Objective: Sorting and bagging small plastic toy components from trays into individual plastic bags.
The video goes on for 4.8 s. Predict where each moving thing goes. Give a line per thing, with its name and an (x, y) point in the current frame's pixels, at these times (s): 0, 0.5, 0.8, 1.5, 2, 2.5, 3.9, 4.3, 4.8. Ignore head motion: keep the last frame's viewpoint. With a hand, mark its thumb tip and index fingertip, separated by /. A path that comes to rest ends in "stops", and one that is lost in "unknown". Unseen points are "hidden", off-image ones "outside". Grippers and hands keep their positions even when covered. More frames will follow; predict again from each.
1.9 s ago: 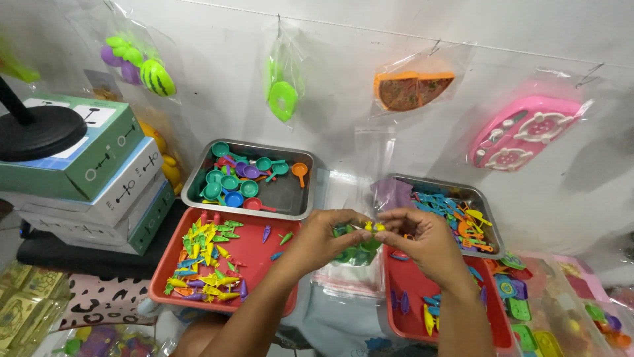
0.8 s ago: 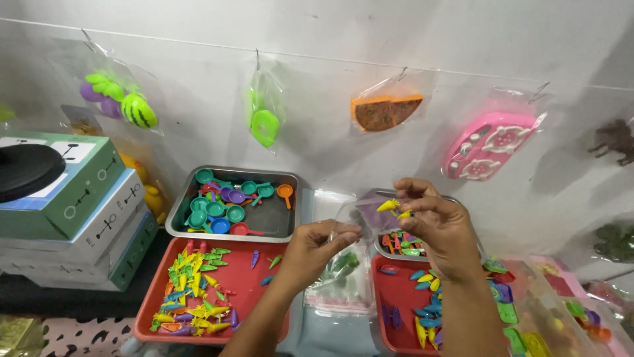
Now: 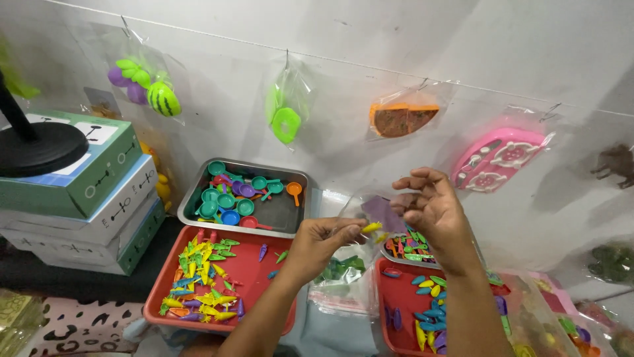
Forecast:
clear plastic bag with green toy kitchen set: (349, 260) (362, 244) (363, 267) (363, 267) (358, 267) (357, 258) (359, 251) (354, 248) (358, 238)
left hand: (360, 230)/(366, 222) (380, 256)/(379, 219) (373, 255)/(377, 245) (371, 263)/(373, 240) (370, 260)/(372, 240) (368, 237)/(364, 223) (359, 222)/(367, 223) (347, 217)/(353, 213) (349, 219)/(350, 213)
right hand: (404, 214)/(414, 171) (383, 233)/(389, 222) (389, 232)/(394, 225) (397, 223)/(396, 218) (384, 230)/(385, 222) (367, 256)/(370, 240) (386, 233)/(384, 229) (389, 234)/(388, 227) (391, 228)/(389, 222)

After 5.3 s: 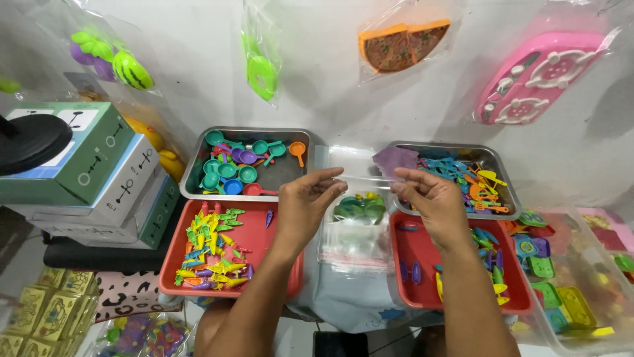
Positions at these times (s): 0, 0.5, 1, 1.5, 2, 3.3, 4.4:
clear plastic bag with green toy kitchen set: (360, 202) (362, 193) (334, 202) (354, 184) (372, 185) (350, 219) (355, 199)
left hand: (345, 188)/(342, 171) (350, 179)/(349, 177) (302, 161)/(303, 160) (359, 204)/(349, 174) (363, 212)/(356, 179) (358, 201)/(368, 176) (335, 189)/(346, 177)
right hand: (396, 186)/(400, 171) (396, 186)/(393, 171) (353, 239)/(353, 193) (378, 211)/(378, 182) (384, 209)/(389, 174) (336, 232)/(343, 175) (379, 208)/(376, 188)

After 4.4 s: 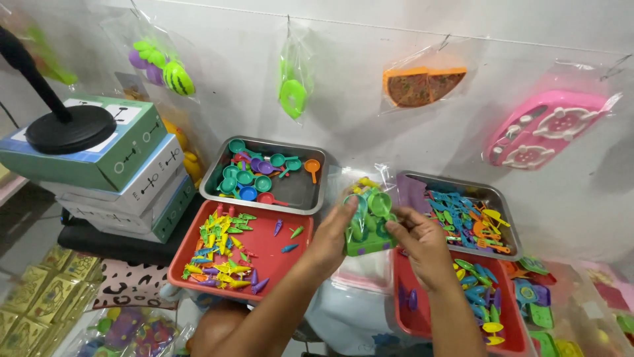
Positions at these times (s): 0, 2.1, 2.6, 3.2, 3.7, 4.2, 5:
clear plastic bag with green toy kitchen set: (369, 216) (170, 310) (165, 316) (165, 316) (165, 316) hidden hidden
purple and white wiping cloth: (411, 192) (411, 192) (411, 192) (411, 192) (411, 192) (411, 192) (403, 257)
left hand: (351, 204)/(363, 196) (182, 313)/(165, 315) (169, 322)/(140, 331) (96, 245)/(64, 227) (350, 192)/(355, 156) (367, 219)/(372, 198) (393, 237)/(395, 220)

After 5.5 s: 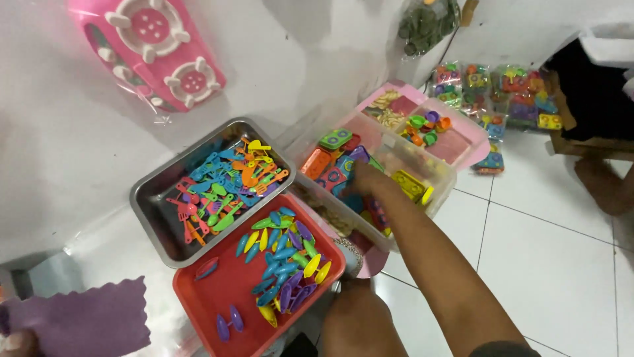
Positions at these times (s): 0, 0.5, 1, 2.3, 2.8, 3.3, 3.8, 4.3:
purple and white wiping cloth: (84, 319) (65, 296) (119, 252) (67, 257) (81, 250) (105, 233) (91, 248) (146, 283)
blue toy stove: (351, 194) (377, 160) (165, 206) (97, 264) (97, 267) (98, 269) (99, 272) (165, 282)
left hand: (78, 304)/(74, 289) outside/(17, 297) (3, 324)/(39, 286) outside outside outside outside/(46, 336) (40, 348)/(18, 330)
right hand: (349, 191)/(357, 163) (383, 152)/(380, 146) (160, 191)/(148, 165) (113, 281)/(95, 282) (149, 266)/(136, 261) (177, 254)/(161, 239) (121, 298)/(105, 285) (143, 269)/(134, 278)

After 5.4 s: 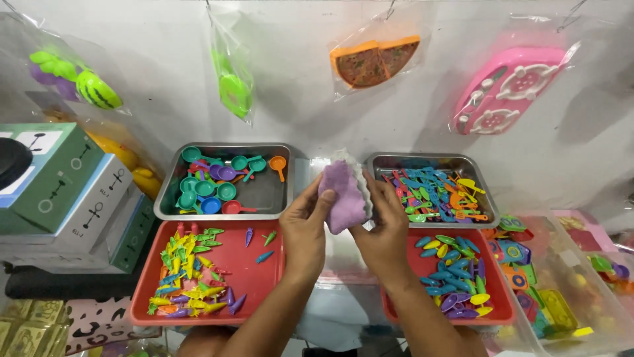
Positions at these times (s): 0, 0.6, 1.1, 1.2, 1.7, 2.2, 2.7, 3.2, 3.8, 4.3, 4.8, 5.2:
purple and white wiping cloth: (345, 194) (348, 195) (328, 191) (325, 196) (367, 206) (343, 201) (348, 204) (358, 207) (350, 194) (337, 184) (334, 186) (338, 207)
blue toy stove: hidden hidden (364, 209) (362, 204) (389, 194) (379, 199) (373, 184) (389, 180) (385, 188) (363, 192) (361, 205) (366, 198)
left hand: (332, 190)/(324, 172) (332, 190)/(327, 176) (298, 186)/(304, 182) (306, 193)/(305, 182) (346, 216)/(352, 205) (338, 200)/(340, 204) (350, 208)/(343, 194) (357, 210)/(350, 196) (352, 206)/(341, 187) (340, 201)/(331, 190) (336, 200)/(326, 193) (336, 204)/(339, 207)
right hand: (346, 209)/(359, 174) (359, 207)/(364, 188) (364, 200)/(372, 188) (363, 199)/(370, 187) (377, 193)/(378, 183) (386, 194)/(386, 184) (370, 204)/(381, 195) (393, 194)/(400, 188) (365, 203)/(376, 190) (349, 218)/(349, 199) (351, 222)/(348, 195) (367, 221)/(359, 188)

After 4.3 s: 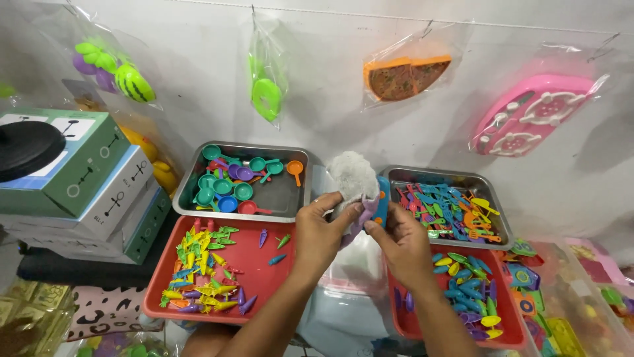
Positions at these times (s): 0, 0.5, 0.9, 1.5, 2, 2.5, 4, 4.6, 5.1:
purple and white wiping cloth: (357, 192) (356, 194) (359, 214) (368, 212) (360, 217) (354, 213) (348, 214) (351, 211) (341, 219)
blue toy stove: (382, 202) (379, 215) (385, 209) (402, 177) (392, 213) (393, 204) (374, 226) (371, 224) (366, 250)
left hand: (359, 209)/(350, 197) (358, 208)/(347, 200) (358, 211)/(360, 215) (371, 227)/(370, 220) (363, 210)/(363, 210) (358, 204)/(355, 221) (366, 225)/(351, 211) (362, 224)/(351, 213) (342, 193)/(343, 202)
right hand: (367, 227)/(367, 208) (368, 231)/(367, 204) (385, 231)/(379, 197) (398, 215)/(401, 188) (397, 219)/(402, 204) (388, 217)/(404, 211) (385, 224)/(388, 211) (376, 217)/(377, 208) (367, 237)/(370, 213)

